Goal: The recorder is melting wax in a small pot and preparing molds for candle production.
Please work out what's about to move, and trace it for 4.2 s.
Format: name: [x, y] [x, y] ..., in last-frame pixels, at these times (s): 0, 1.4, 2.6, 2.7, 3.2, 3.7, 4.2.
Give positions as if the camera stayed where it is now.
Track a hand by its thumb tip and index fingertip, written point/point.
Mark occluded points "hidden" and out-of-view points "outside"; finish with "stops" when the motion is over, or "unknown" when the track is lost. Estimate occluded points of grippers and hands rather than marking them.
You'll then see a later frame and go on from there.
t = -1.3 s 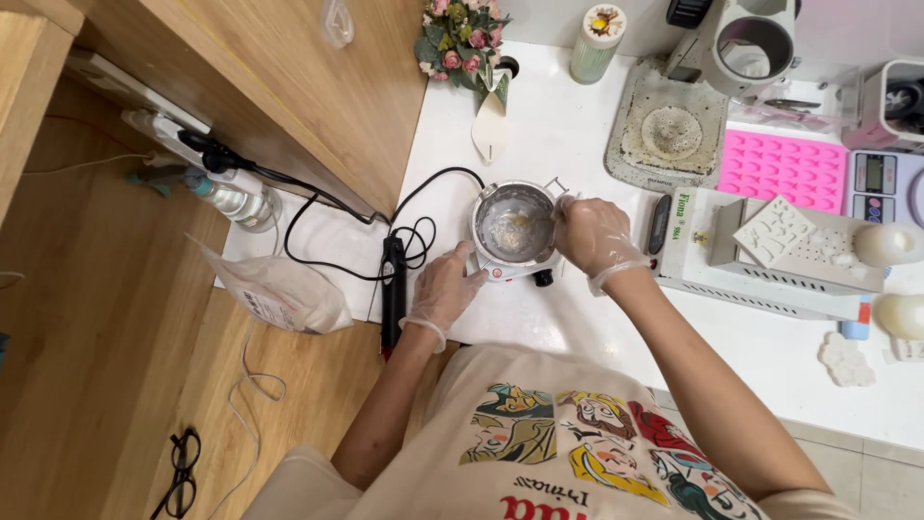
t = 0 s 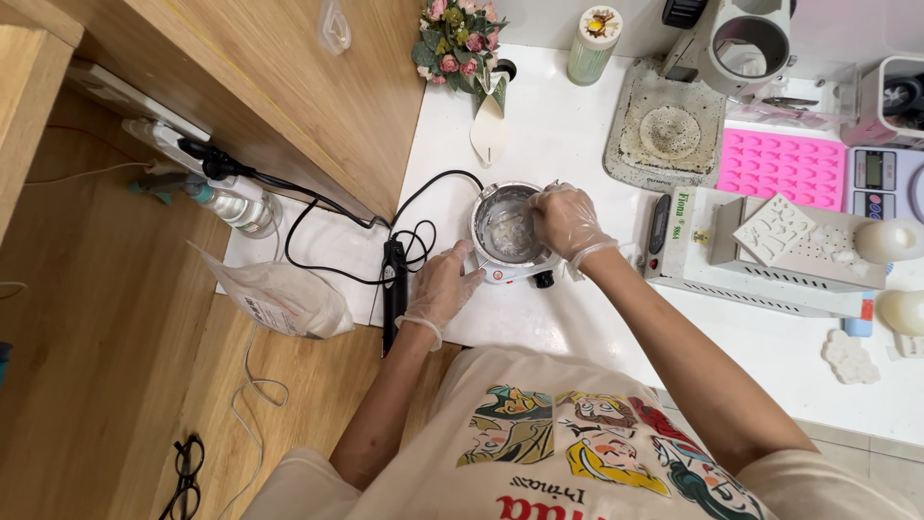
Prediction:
thin gold stirring spoon: [523, 214] [531, 224] [542, 219] [536, 237] [536, 225] [529, 233] [532, 234]
left hand: [482, 274]/[467, 247] [484, 273]/[469, 247] [503, 290]/[491, 283] [503, 290]/[491, 284] [497, 287]/[481, 279] stops
right hand: [544, 210]/[528, 208] [546, 234]/[553, 241] [562, 235]/[575, 233] [557, 242]/[552, 242] [554, 233]/[553, 230] [545, 241]/[536, 231] [548, 245]/[542, 235]

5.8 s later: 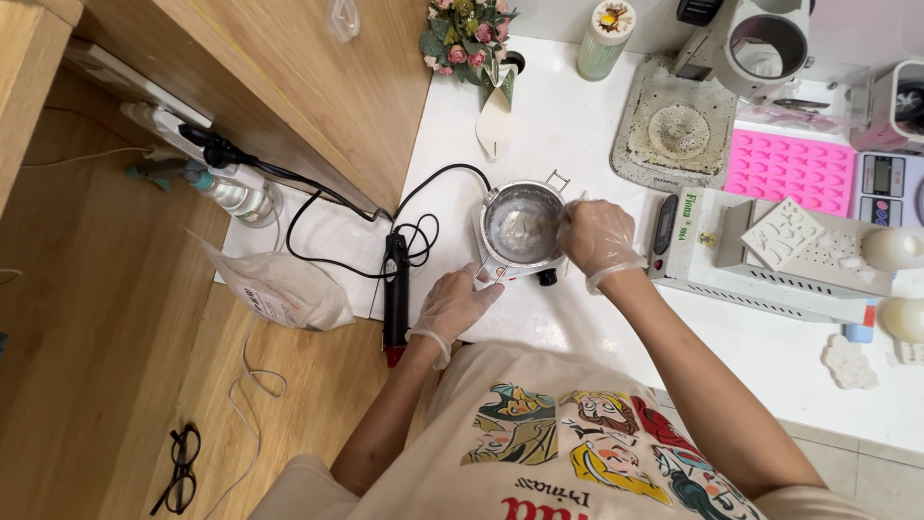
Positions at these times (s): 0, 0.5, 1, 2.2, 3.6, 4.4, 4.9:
left hand: [501, 288]/[483, 280] [497, 280]/[478, 276] [499, 288]/[485, 283] [489, 275]/[479, 283] [471, 311]/[463, 282] stops

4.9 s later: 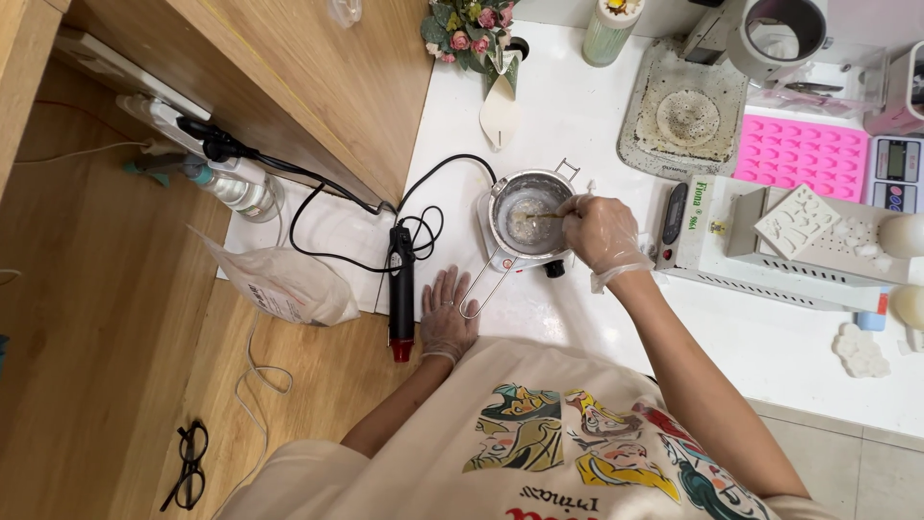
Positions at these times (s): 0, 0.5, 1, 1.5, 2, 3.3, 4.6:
thin gold stirring spoon: [550, 215] [560, 206] [558, 208] [555, 217] [550, 218] [564, 203] [554, 225]
left hand: [474, 303]/[465, 273] [475, 303]/[466, 274] [474, 303]/[465, 274] [474, 303]/[465, 273] [474, 303]/[465, 273] [475, 303]/[466, 274] [483, 258]/[501, 275]
right hand: [577, 219]/[565, 216] [585, 211]/[574, 210] [581, 215]/[570, 210] [580, 223]/[571, 219] [571, 223]/[563, 219] [585, 204]/[577, 200] [570, 233]/[561, 223]

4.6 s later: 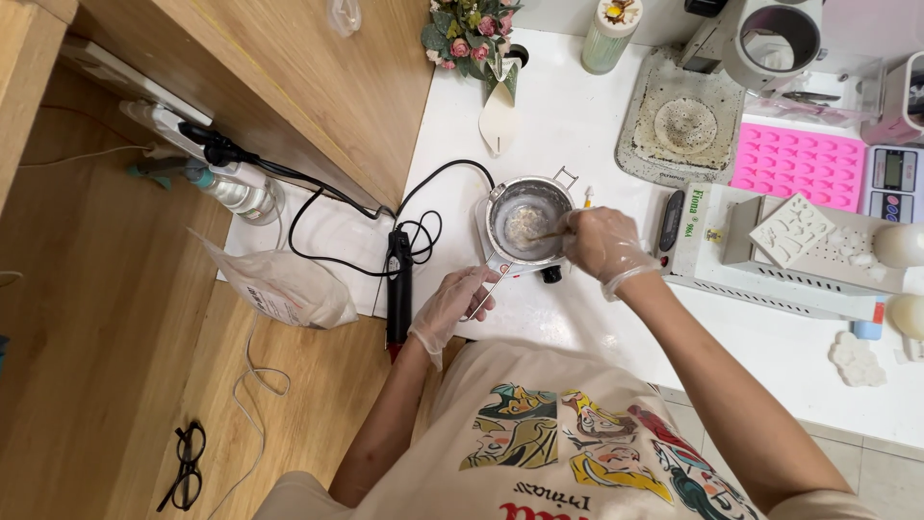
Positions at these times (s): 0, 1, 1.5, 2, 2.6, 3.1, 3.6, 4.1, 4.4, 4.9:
left hand: [481, 266]/[499, 283] [501, 283]/[502, 289] [501, 282]/[501, 288] [504, 284]/[503, 289] [499, 288]/[500, 292] [491, 278]/[479, 273] [492, 280]/[483, 275] [502, 283]/[500, 287] stops
right hand: [567, 242]/[558, 231] [588, 256]/[589, 248] [582, 254]/[582, 247] [584, 254]/[586, 243] [581, 260]/[581, 264] [574, 266]/[572, 271] [580, 262]/[569, 270] [559, 236]/[560, 233] [583, 235]/[581, 234] [567, 235]/[563, 230]

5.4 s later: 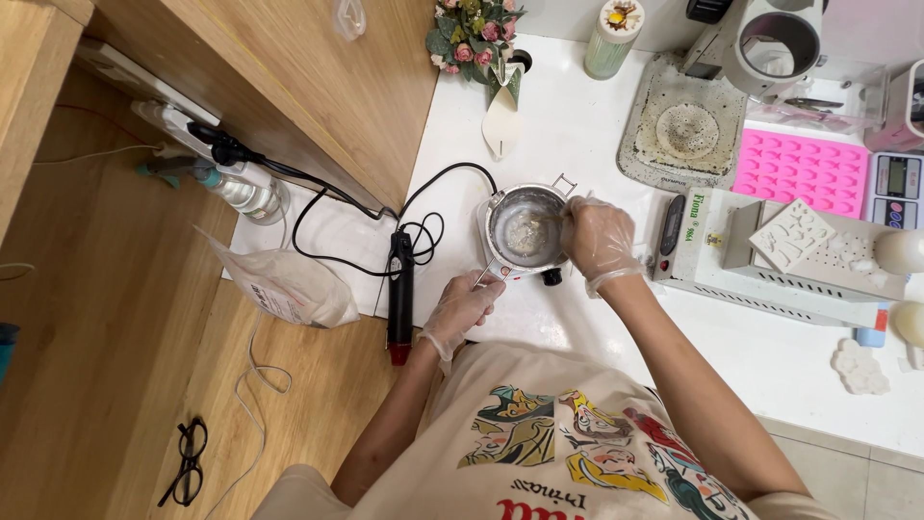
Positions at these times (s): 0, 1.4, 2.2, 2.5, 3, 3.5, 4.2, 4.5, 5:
thin gold stirring spoon: [550, 220] [558, 214] [539, 208] [545, 208] [538, 208] [534, 205] [522, 208] [531, 202] [529, 202]
left hand: [502, 285]/[500, 291] [501, 282]/[500, 287] [497, 281]/[492, 291] [496, 281]/[494, 289] [494, 279]/[489, 288] [490, 278]/[487, 287] [489, 277]/[483, 289] [484, 271]/[478, 283] [480, 269]/[475, 281]
right hand: [575, 219]/[570, 220] [566, 229]/[576, 228] [561, 208]/[559, 200] [567, 214]/[562, 209] [557, 207]/[562, 206] [553, 213]/[554, 207] [547, 209]/[538, 201] [547, 202]/[546, 201] [552, 210]/[546, 203]

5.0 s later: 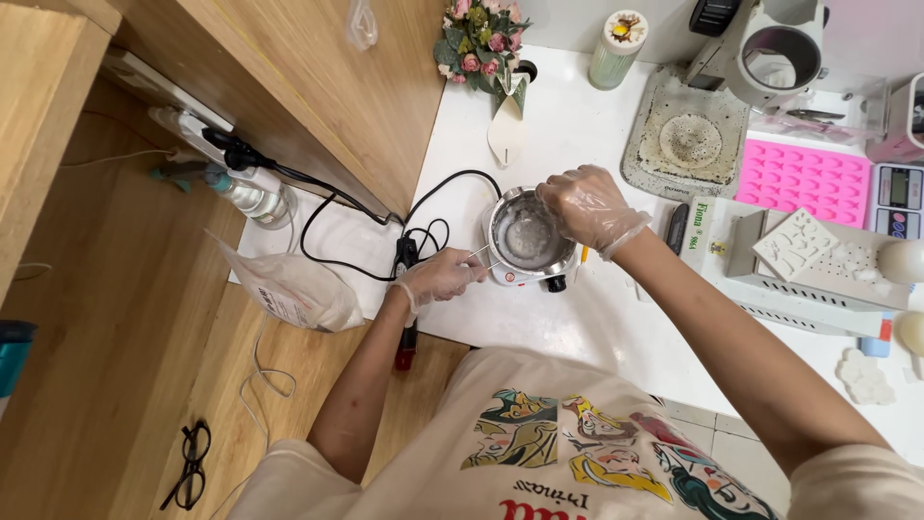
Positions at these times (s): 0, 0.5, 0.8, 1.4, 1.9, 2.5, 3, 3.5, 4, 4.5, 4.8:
thin gold stirring spoon: [534, 204] [527, 205] [518, 210] [520, 217] [525, 222] [523, 220] [523, 219] [523, 226] [522, 233] [529, 238] [529, 241]
right hand: [557, 212]/[551, 205] [549, 216]/[541, 206] [546, 221]/[535, 207] [553, 226]/[535, 215] [544, 208]/[541, 210] [543, 209]/[538, 209] [539, 206]/[538, 206] [544, 211]/[546, 215] [535, 221]/[533, 219] stops

